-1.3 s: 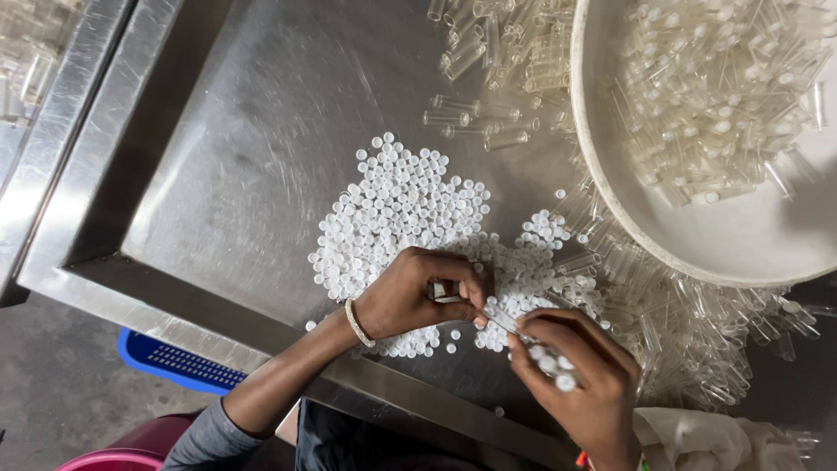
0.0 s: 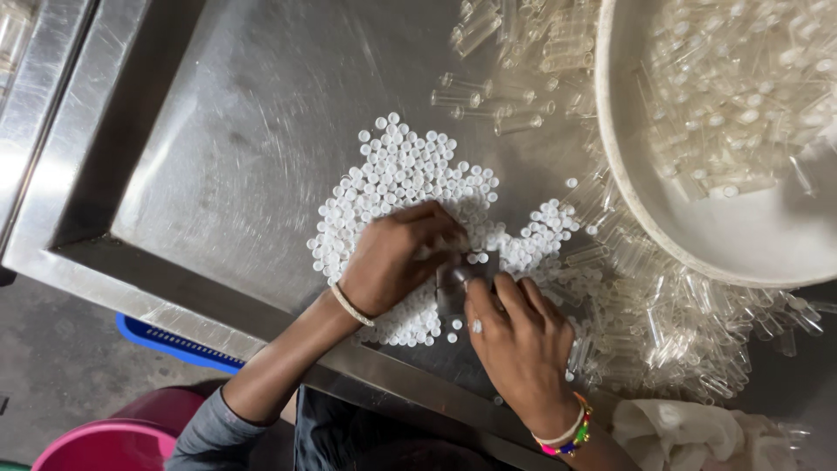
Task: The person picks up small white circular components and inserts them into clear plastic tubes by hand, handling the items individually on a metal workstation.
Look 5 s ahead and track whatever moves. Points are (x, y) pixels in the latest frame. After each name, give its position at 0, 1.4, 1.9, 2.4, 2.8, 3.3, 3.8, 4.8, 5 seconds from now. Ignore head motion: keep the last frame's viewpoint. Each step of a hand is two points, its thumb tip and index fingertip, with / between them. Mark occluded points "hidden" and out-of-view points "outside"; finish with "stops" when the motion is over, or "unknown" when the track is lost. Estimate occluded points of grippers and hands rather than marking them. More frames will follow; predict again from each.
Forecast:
bunch of clear tubes with white caps: (479, 327) (522, 321) (522, 298) (522, 273) (515, 255) (513, 340) (524, 351) (489, 321) (509, 332)
left hand: (454, 259)/(464, 236) (471, 305)/(479, 291) (442, 253)/(449, 234) (430, 240)/(443, 226) (434, 258)/(461, 239) (437, 302)/(452, 293) (464, 324)/(477, 304) (444, 255)/(461, 243) (450, 254)/(454, 244)
right hand: (472, 298)/(482, 291) (499, 301)/(508, 285) (451, 275)/(466, 281) (491, 261)/(494, 258) (505, 277)/(490, 230) (496, 320)/(513, 327) (505, 323)/(522, 337) (449, 311)/(468, 298) (474, 316)/(479, 291)

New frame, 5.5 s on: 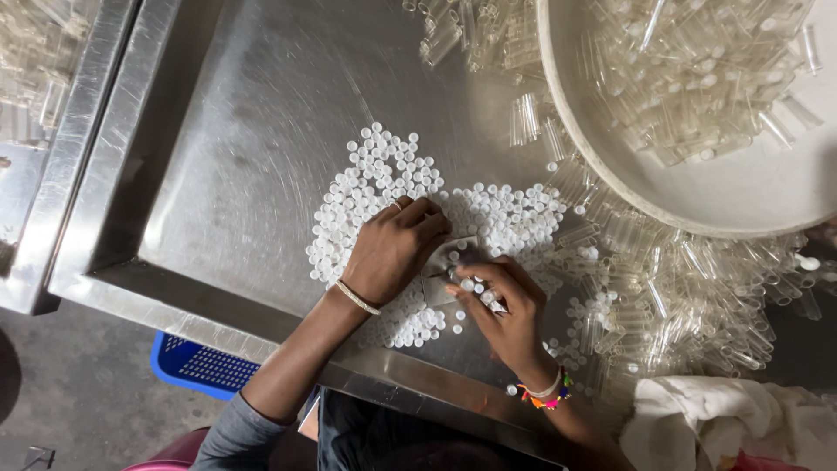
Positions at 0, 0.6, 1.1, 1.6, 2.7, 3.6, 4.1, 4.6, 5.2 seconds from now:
bunch of clear tubes with white caps: (485, 294) (564, 316) (563, 324) (539, 299) (517, 292) (502, 287) (516, 306) (508, 318) (514, 323)
left hand: (443, 241)/(441, 228) (447, 250)/(443, 239) (448, 255)/(443, 244) (464, 264)/(471, 239) (423, 224)/(433, 239) (466, 258)/(478, 234) (449, 245)/(451, 233) (441, 295)/(452, 286) (432, 281)/(458, 256)
right hand: (454, 289)/(466, 269) (524, 297)/(526, 287) (514, 300)/(531, 303) (494, 282)/(510, 271) (483, 281)/(485, 265) (480, 269)/(488, 246) (494, 286)/(500, 286) (485, 294)/(499, 305) (453, 318)/(460, 302)

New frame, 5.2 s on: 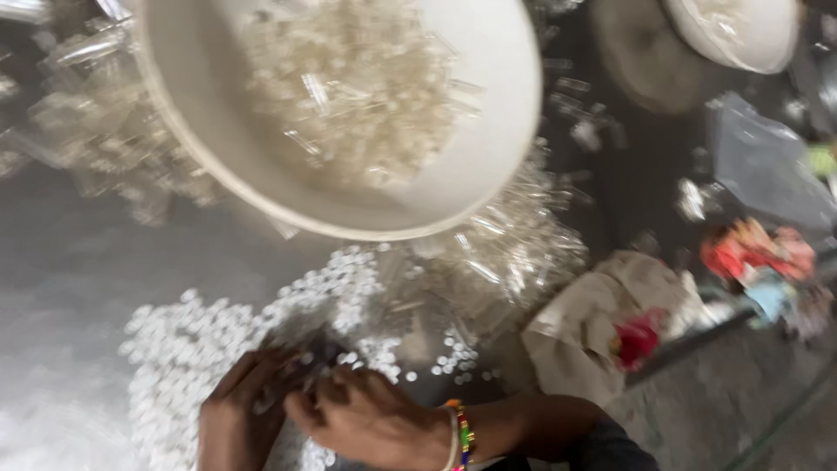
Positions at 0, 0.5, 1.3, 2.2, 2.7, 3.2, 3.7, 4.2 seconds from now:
bunch of clear tubes with white caps: (365, 383) (369, 386) (363, 375) (328, 381) (359, 370) (359, 382) (360, 395) (360, 409)
left hand: (289, 387)/(295, 349) (275, 370)/(273, 347) (305, 400)/(304, 389) (235, 368)/(234, 357) (257, 392)/(255, 361) (224, 370)/(220, 334) (249, 350)/(246, 340) (297, 386)/(292, 372)
right hand: (320, 414)/(316, 394) (324, 377)/(332, 374) (323, 359)/(346, 362) (303, 399)/(297, 379) (318, 383)/(313, 358) (356, 406)/(356, 380) (354, 402)/(357, 375) (329, 387)/(333, 363)

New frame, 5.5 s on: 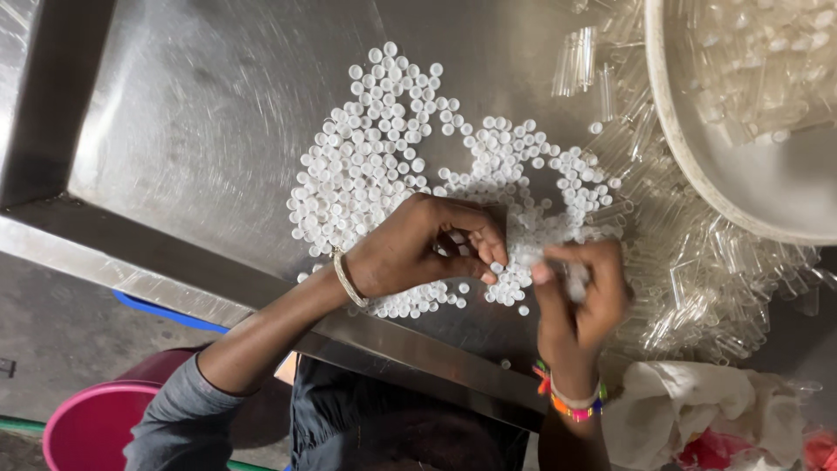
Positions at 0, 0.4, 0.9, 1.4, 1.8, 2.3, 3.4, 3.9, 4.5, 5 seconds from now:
bunch of clear tubes with white caps: (575, 283) (484, 287) (519, 299) (542, 291) (559, 286) hidden (519, 234) (495, 258) (510, 267) (524, 277)
left hand: (487, 281)/(499, 262) (471, 241)/(484, 218) (447, 203)/(461, 186) (483, 224)/(485, 220) (492, 263)/(500, 256) (458, 242)/(495, 214) (491, 267)/(504, 253) (467, 253)/(460, 233) (468, 251)/(482, 221) (439, 179)/(465, 158)
right hand: (541, 261)/(556, 259) (473, 245)/(496, 250) (474, 264)/(508, 273) (523, 172)/(502, 113) (518, 264)/(534, 250) (483, 250)/(471, 213) (504, 232)/(515, 198) (473, 249)/(478, 231) (464, 231)/(476, 221) (483, 254)/(502, 253)

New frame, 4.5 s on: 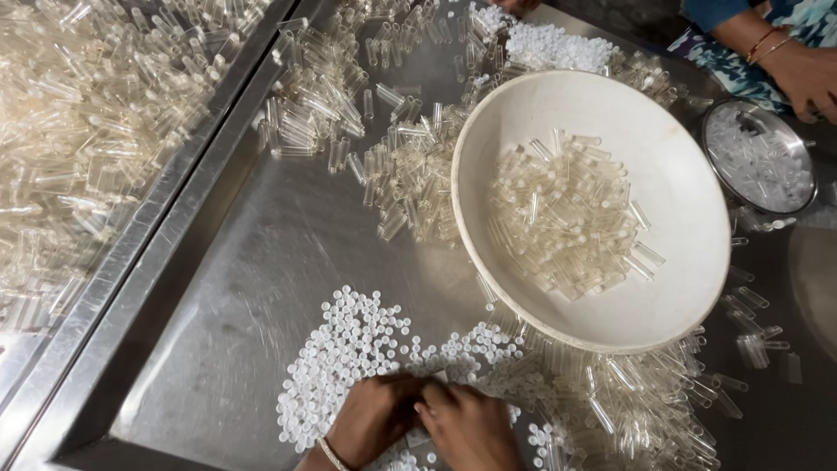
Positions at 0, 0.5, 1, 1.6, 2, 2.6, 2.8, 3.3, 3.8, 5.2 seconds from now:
bunch of clear tubes with white caps: (460, 425) (468, 428) (475, 432) (483, 437) (472, 426) (564, 258) hidden hidden hidden hidden
small metal block with peg: (433, 400) (433, 400) (433, 400) (433, 400) (433, 400) (433, 400) (433, 400) (405, 396) (455, 451) (440, 420)
left hand: (425, 419)/(429, 390) (390, 366)/(406, 347) (419, 387)/(434, 372) (422, 414)/(430, 393) (406, 404)/(417, 389) (423, 411)/(430, 397) (432, 403)/(437, 392) (403, 363)/(404, 359) (455, 437)/(463, 419) (418, 348)/(421, 333)
right hand: (423, 405)/(431, 394) (432, 417)/(446, 411) (516, 378)/(500, 354) (466, 421)/(465, 402) (444, 428)/(449, 420) (529, 272)/(543, 240) (506, 389)/(524, 343) outside/(414, 437) (487, 470)/(488, 431) (492, 349)/(480, 335)

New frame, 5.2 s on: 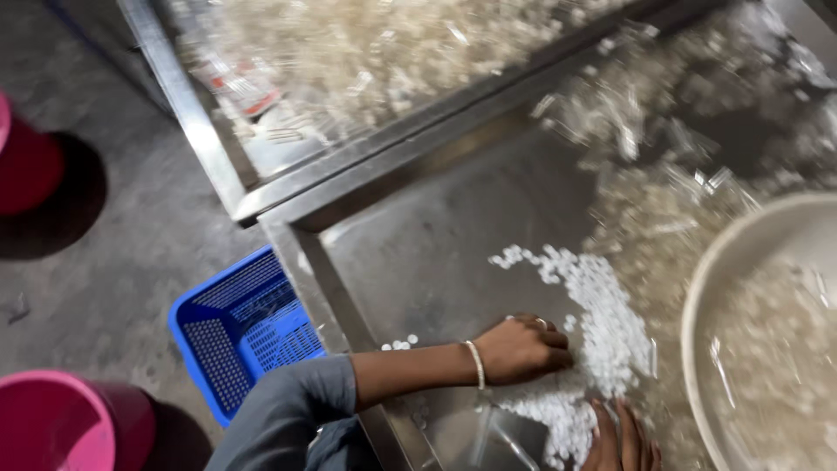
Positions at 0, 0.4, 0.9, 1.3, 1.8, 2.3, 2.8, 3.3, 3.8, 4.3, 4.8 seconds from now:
clear plastic tube: hidden hidden outside (590, 460) (568, 446) (546, 432) hidden hidden hidden hidden hidden
small white cap: hidden hidden (574, 402) (585, 450) hidden hidden hidden hidden hidden hidden hidden
left hand: (557, 364)/(566, 356) (554, 378)/(562, 366) (566, 405)/(581, 398) (565, 446)/(582, 448) (558, 442)/(564, 424) (543, 367)/(558, 365) (562, 422)/(574, 428) (554, 434)/(569, 440) (552, 435)/(565, 434) (548, 438)/(565, 434) (556, 367)/(570, 358)
right hand: (600, 425)/(601, 405) (601, 428)/(605, 412) outside outside/(591, 462) (557, 432)/(568, 443) (538, 416)/(548, 429) (562, 407)/(609, 387) (581, 433)/(606, 392) outside (576, 432)/(582, 440) (540, 417)/(545, 409)

